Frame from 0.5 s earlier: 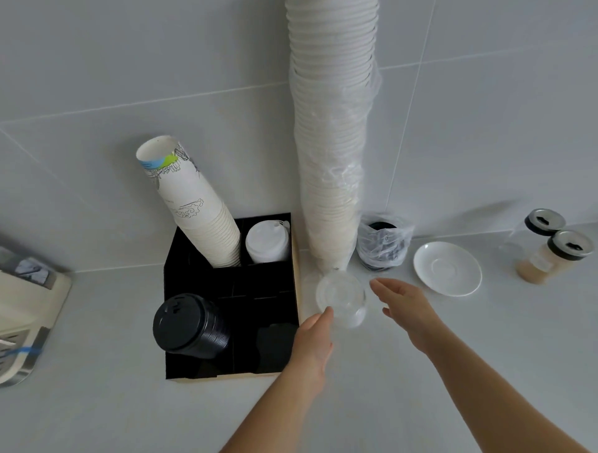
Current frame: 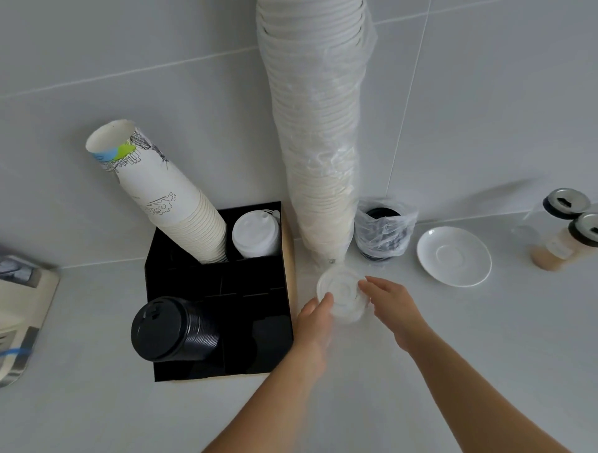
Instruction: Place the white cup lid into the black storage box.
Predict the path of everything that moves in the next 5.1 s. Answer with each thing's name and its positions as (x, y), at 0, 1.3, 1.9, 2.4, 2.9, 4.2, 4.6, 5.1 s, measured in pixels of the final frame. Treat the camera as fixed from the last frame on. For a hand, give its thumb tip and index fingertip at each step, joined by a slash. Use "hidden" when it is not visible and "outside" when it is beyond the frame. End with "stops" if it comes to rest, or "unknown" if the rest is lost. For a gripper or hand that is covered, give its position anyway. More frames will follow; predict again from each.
stack of translucent white cup lids: (342, 293) (316, 350) (245, 346) (241, 336) (251, 338) (265, 324) (260, 336) (260, 336)
left hand: (334, 295)/(336, 295) (306, 368)/(310, 365) (234, 365)/(239, 353) (230, 348)/(237, 341) (241, 344)/(239, 337) (253, 321)/(253, 319) (224, 374)/(231, 381) (147, 357)/(161, 345)
right hand: (360, 285)/(355, 295) (340, 331)/(330, 333) (253, 329)/(253, 323) (244, 320)/(246, 315) (255, 324)/(257, 332) (287, 328)/(275, 309) (240, 313)/(246, 284) (169, 313)/(180, 292)

